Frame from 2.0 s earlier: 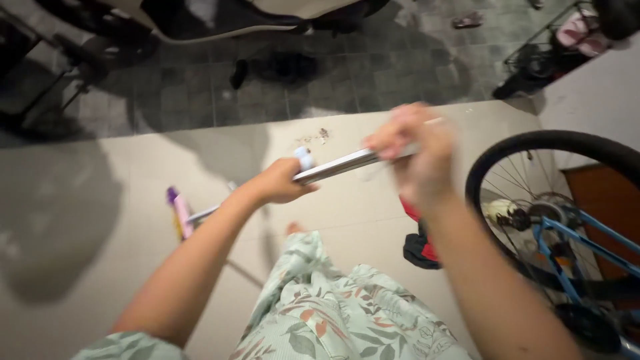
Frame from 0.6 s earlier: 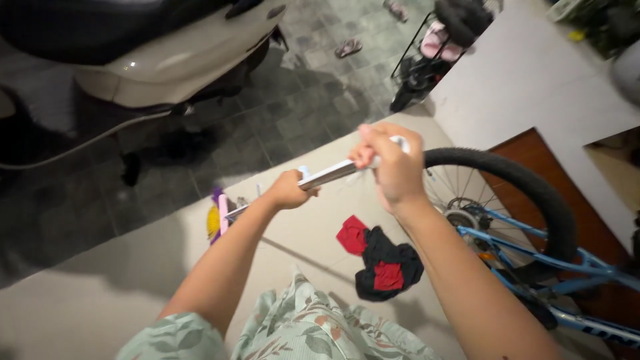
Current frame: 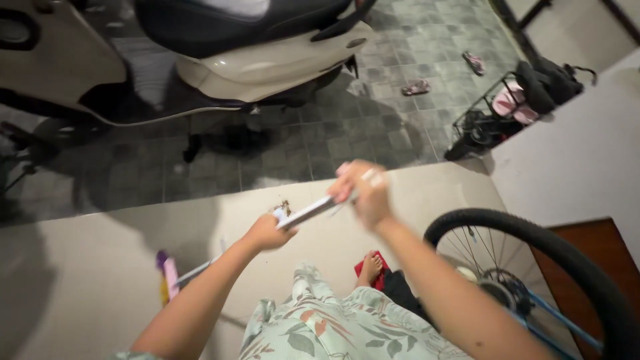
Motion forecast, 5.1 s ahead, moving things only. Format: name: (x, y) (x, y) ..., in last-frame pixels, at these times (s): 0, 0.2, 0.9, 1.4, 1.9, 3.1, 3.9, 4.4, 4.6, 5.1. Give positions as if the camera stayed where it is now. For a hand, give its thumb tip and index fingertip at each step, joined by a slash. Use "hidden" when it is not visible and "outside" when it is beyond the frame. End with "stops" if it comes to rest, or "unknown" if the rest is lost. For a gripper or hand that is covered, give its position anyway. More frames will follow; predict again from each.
broom with metal handle and pink-purple head: (275, 227) (284, 227) (471, 65) (374, 177) (484, 149) (507, 191) outside outside outside (133, 336)
left hand: (298, 231)/(288, 229) (297, 227)/(288, 231) (457, 86)/(444, 93) (373, 186)/(362, 190) (472, 138)/(462, 141) (488, 157)/(489, 154) (394, 296)/(387, 306) outside outside (199, 271)/(204, 274)
right hand: (352, 171)/(348, 183) (338, 167)/(346, 185) outside (439, 104)/(437, 119) (553, 156)/(558, 157) (593, 215)/(609, 212) outside outside outside outside

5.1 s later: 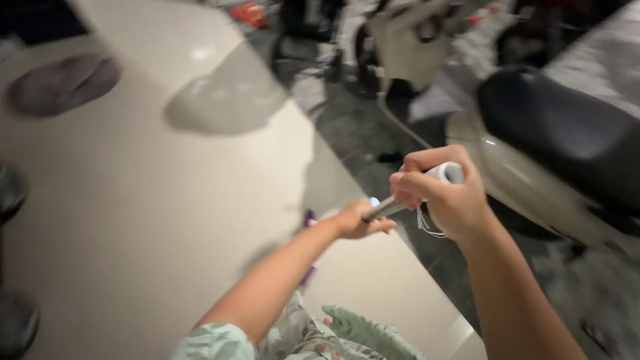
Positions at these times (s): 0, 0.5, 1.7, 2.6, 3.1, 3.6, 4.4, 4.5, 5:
broom with metal handle and pink-purple head: (365, 216) (439, 250) (473, 98) (387, 90) (514, 170) (590, 239) outside outside outside
left hand: (391, 228)/(384, 232) (402, 232)/(407, 230) (480, 132)/(475, 135) (387, 126)/(388, 127) (503, 209)/(503, 215) (558, 265)/(554, 271) outside outside outside
right hand: (399, 181)/(413, 198) (422, 226)/(448, 242) (568, 3)/(576, 31) (438, 91)/(433, 97) (608, 151)/(607, 164) outside outside outside outside

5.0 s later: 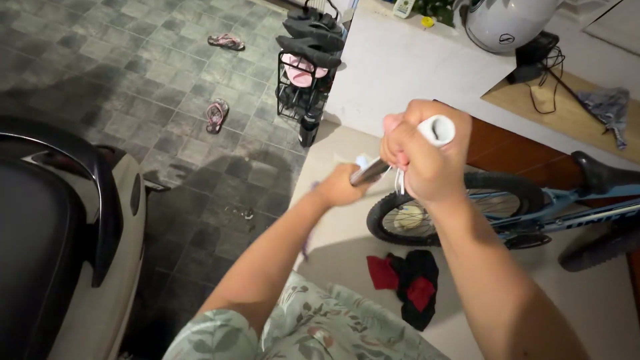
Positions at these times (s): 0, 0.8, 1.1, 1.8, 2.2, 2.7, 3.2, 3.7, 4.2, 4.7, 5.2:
broom with metal handle and pink-purple head: (356, 178) (464, 86) (528, 52) (464, 51) (417, 68) (390, 86) (291, 122) (270, 119) (233, 27) (222, 183) (205, 35)
left hand: (372, 184)/(373, 180) (469, 105)/(444, 113) (532, 82)/(515, 90) (457, 72)/(459, 61) (415, 92)/(400, 101) (404, 113)/(390, 126) (310, 135)/(295, 137) (292, 126)/(288, 132) (252, 28)/(234, 39) (223, 186)/(220, 184) (210, 46)/(204, 41)
right hand: (397, 125)/(414, 153) outside/(607, 11) outside/(581, 5) outside/(509, 5) outside/(490, 6) outside (340, 41)/(353, 75) (255, 20)/(278, 39) outside (212, 91)/(228, 91) outside

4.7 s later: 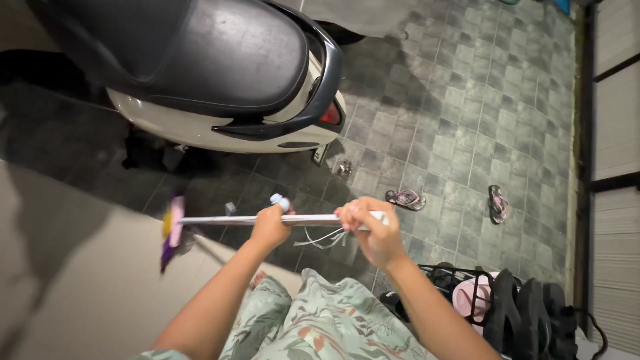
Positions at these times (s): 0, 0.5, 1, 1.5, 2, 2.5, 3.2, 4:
broom with metal handle and pink-purple head: (272, 220) (433, 194) (393, 211) (429, 153) (442, 137) (501, 103) (514, 102) (573, 92)
left hand: (288, 217)/(289, 214) (439, 196)/(443, 189) (397, 213)/(393, 206) (430, 158)/(426, 152) (440, 146)/(440, 143) (485, 129)/(477, 129) (521, 116)/(513, 117) (583, 102)/(569, 101)
right hand: (355, 208)/(359, 225) (559, 195)/(564, 226) (532, 155)/(536, 182) (469, 147)/(492, 163) (496, 104)/(508, 121) (623, 31)/(627, 52) (639, 57)/outside outside

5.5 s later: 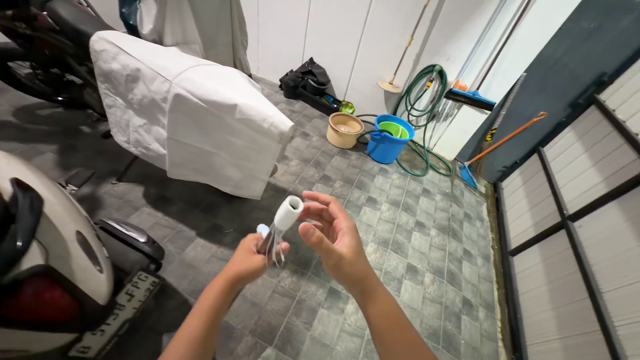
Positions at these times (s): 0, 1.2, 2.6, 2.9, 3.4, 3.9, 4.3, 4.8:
broom with metal handle and pink-purple head: (268, 238) outside (302, 320) (319, 282) (280, 244) (393, 218) (405, 171) (391, 177)
left hand: (287, 247)/(279, 257) (183, 354)/outside (336, 334)/(330, 331) (346, 295)/(352, 290) (286, 259)/(290, 256) (410, 243)/(413, 242) (406, 198)/(407, 197) (394, 213)/(391, 213)
right hand: (305, 229)/(306, 196) (188, 310)/(202, 331) (205, 340)/(220, 348) (326, 276)/(326, 280) (339, 244)/(340, 256) (391, 187)/(396, 195) (442, 133)/(441, 138) (422, 139)/(424, 147)

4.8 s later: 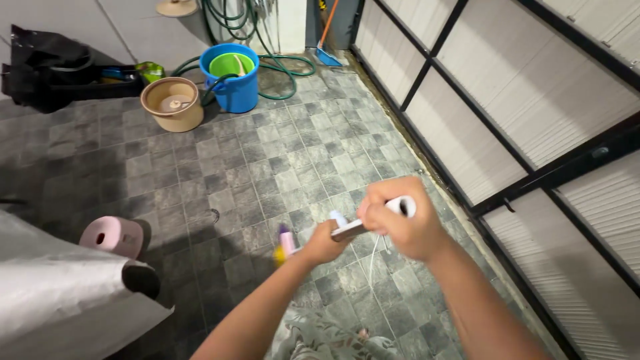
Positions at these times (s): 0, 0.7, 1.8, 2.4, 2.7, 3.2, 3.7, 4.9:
broom with metal handle and pink-purple head: (335, 234) (499, 220) (592, 346) outside outside (481, 234) (578, 175) (580, 122)
left hand: (352, 239)/(347, 238) (503, 234)/(508, 220) outside outside outside (489, 263)/(478, 259) (584, 207)/(565, 214) (568, 158)/(561, 160)
right hand: (372, 213)/(388, 229) (580, 217)/(590, 234) outside outside outside (547, 273)/(540, 279) outside outside

